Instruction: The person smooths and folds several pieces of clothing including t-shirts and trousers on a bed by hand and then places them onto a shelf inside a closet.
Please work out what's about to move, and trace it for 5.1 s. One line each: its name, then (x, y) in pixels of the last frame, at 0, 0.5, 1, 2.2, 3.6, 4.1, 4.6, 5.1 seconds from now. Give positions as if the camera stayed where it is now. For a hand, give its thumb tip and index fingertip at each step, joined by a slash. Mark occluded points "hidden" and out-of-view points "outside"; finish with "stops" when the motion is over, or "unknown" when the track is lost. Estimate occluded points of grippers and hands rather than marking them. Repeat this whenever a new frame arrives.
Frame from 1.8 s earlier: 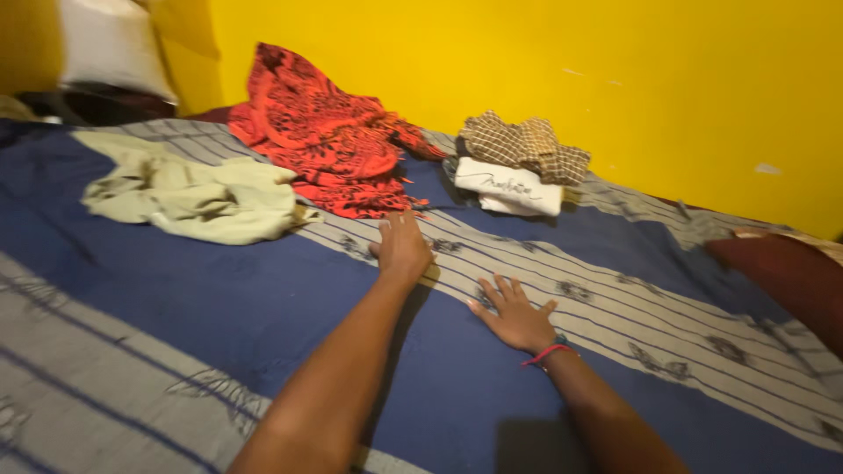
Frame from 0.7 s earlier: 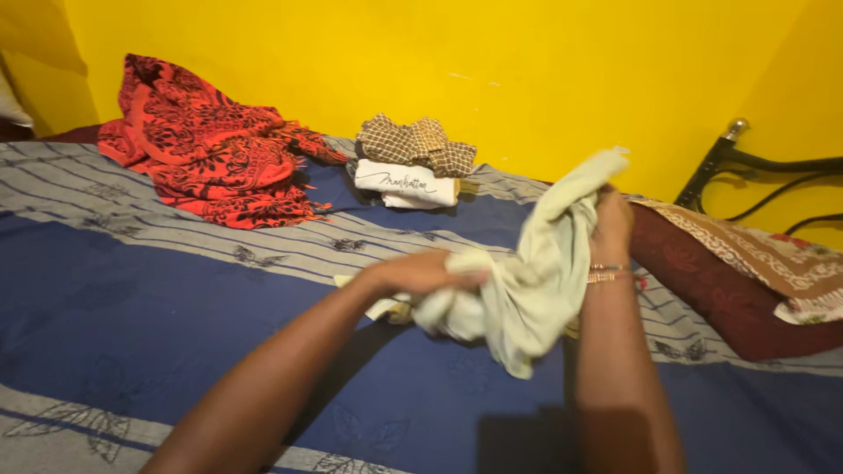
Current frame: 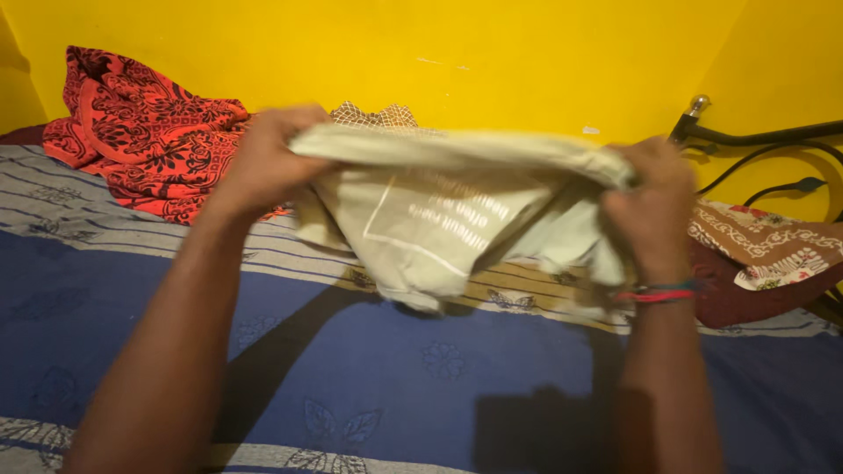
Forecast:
pale green t-shirt: (454, 204) (434, 312) (414, 302) (428, 219) (404, 269) (342, 316) (364, 285) (498, 250)
left hand: (341, 172)/(345, 161) (318, 233)/(293, 214) (521, 392)/(473, 334) (254, 40)/(265, 54) (306, 291)/(308, 279) (192, 289)/(210, 256) (181, 288)/(184, 268) (201, 151)/(197, 124)
right hand: (619, 186)/(609, 151) (546, 248)/(555, 205) (503, 299)/(503, 291) (695, 178)/(689, 150) (546, 303)/(528, 261) (587, 310)/(565, 270) (521, 286)/(508, 277) (806, 226)/(778, 183)

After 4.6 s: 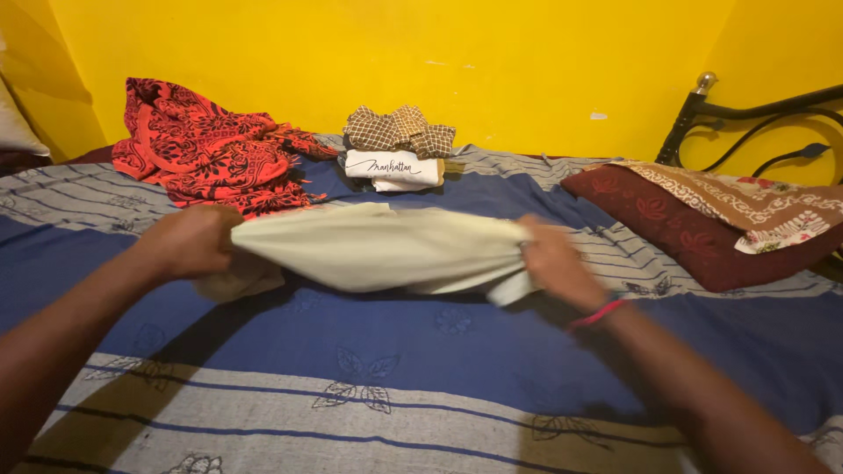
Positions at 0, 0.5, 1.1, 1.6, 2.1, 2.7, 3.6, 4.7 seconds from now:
pale green t-shirt: (385, 250) (500, 209) (467, 95) (455, 316) (437, 330) (449, 319) (447, 332) (446, 312)
left hand: (233, 253)/(233, 236) (247, 135)/(242, 113) (248, 10)/outside (211, 386)/(262, 369) (320, 231)/(320, 222) (337, 196)/(325, 188) (360, 228)/(379, 220) (340, 218)/(325, 224)
right hand: (521, 241)/(510, 234) (761, 169)/(738, 135) (703, 90)/(705, 76) (693, 384)/(658, 362) (582, 245)/(597, 239) (591, 241)/(595, 249) (578, 260)/(562, 253) (577, 244)/(591, 259)

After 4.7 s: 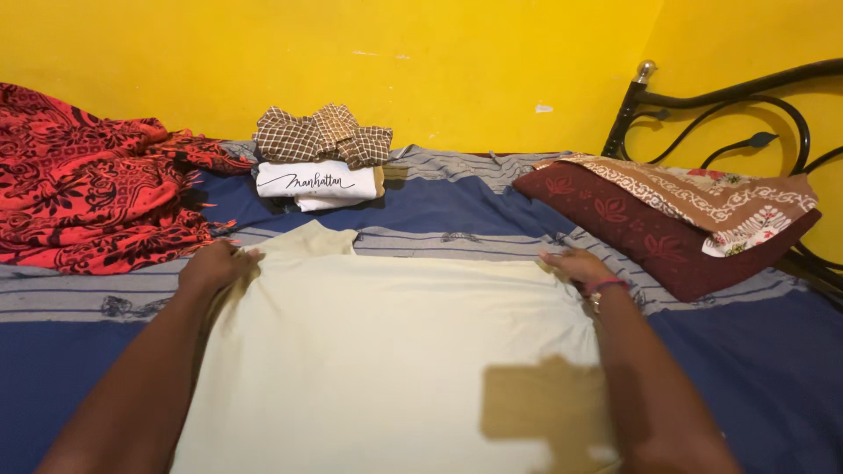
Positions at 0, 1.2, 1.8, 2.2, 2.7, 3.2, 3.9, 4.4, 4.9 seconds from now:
pale green t-shirt: (402, 362) (390, 391) (383, 391) (382, 391) (388, 393) (392, 387) (371, 369) (372, 361) (380, 361)
left hand: (258, 259)/(240, 267) outside outside outside outside outside outside outside outside
right hand: (543, 263)/(559, 278) outside/(665, 446) (705, 441)/(694, 426) outside/(696, 425) (746, 460)/(741, 417) outside/(704, 445) (567, 284)/(590, 299) (564, 252)/(572, 254) (562, 265)/(572, 288)

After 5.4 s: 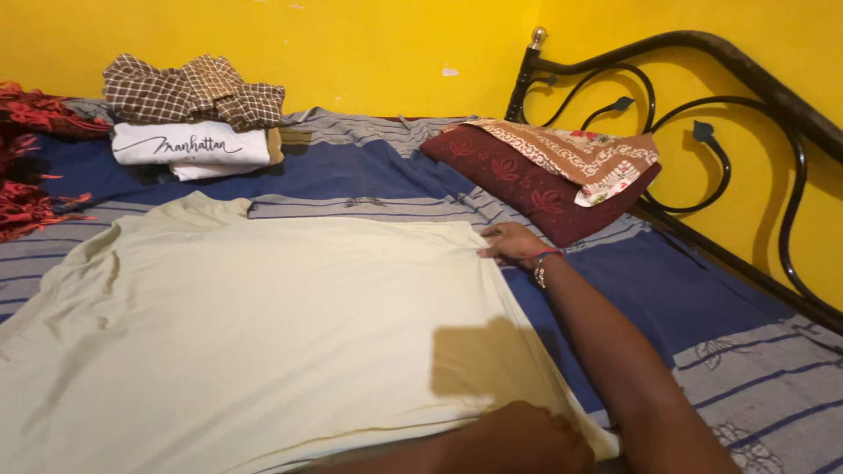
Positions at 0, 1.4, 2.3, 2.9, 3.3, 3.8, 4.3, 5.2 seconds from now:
pale green t-shirt: (270, 336) (286, 324) (274, 342) (261, 361) (256, 368) (295, 298) (305, 298) (310, 296)
left hand: (569, 472)/(566, 454) outside/(572, 441) (570, 467)/(582, 435) outside outside outside outside outside
right hand: (478, 254)/(479, 237) (528, 282)/(507, 277) (478, 250)/(491, 244) outside/(433, 417) (597, 453)/(557, 416) (541, 323)/(539, 323) (550, 299)/(543, 278) (525, 302)/(529, 265)

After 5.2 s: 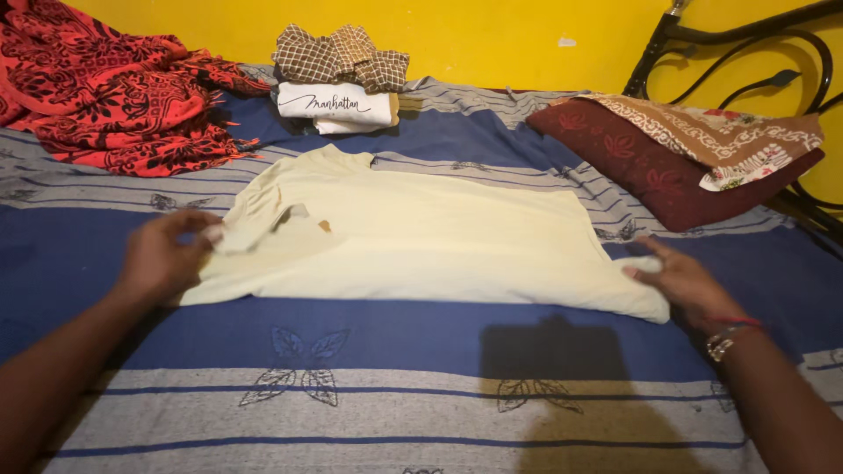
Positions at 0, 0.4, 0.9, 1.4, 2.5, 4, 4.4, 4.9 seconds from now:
left hand: (222, 233)/(219, 221) (217, 263)/(204, 246) (280, 261)/(286, 216) (269, 247)/(270, 211) (223, 262)/(219, 249) (214, 303)/(238, 290) (220, 295)/(229, 276) (178, 288)/(200, 277)
right hand: (624, 268)/(631, 237) (631, 285)/(636, 259) (590, 279)/(582, 259) (593, 276)/(600, 265) (585, 279)/(593, 269) (638, 335)/(622, 326) (650, 329)/(631, 320) (635, 319)/(630, 321)

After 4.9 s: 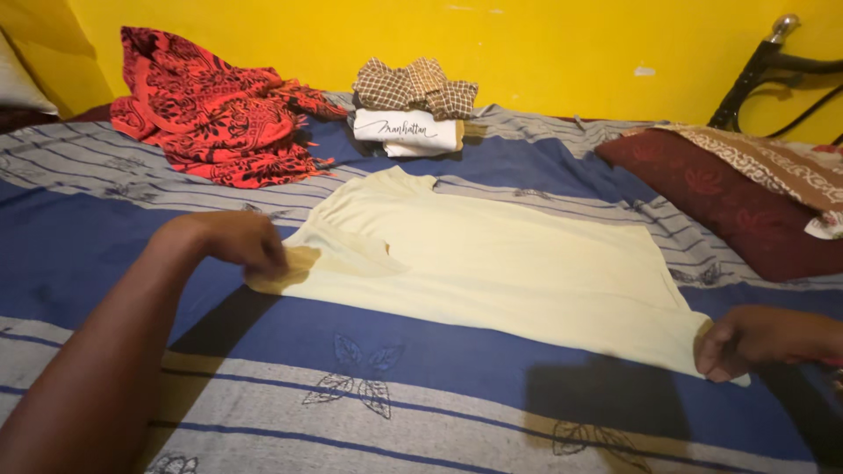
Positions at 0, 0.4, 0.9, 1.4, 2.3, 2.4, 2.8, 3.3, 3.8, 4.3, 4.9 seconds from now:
pale green t-shirt: (477, 270) (485, 269) (491, 268) (488, 268) (487, 269) (485, 265) (475, 275) (466, 277) (471, 281) (464, 287) (470, 296)
left hand: (258, 284)/(276, 276) (318, 252)/(335, 234) (333, 288)/(345, 260) (294, 286)/(305, 271) (366, 248)/(376, 238) (358, 263)/(365, 237) (339, 190)/(335, 173) (340, 182)/(330, 184) (362, 182)/(367, 173) (324, 211)/(324, 206) (332, 192)/(336, 193)
right hand: (719, 372)/(713, 373) (672, 352)/(681, 350) (665, 346)/(685, 350) (662, 352)/(688, 348) (669, 354)/(687, 349) (672, 349)/(689, 350) (667, 262)/(683, 263) (647, 224)/(660, 224) (628, 225)/(632, 217) (707, 284)/(692, 278) (676, 246)/(670, 248)

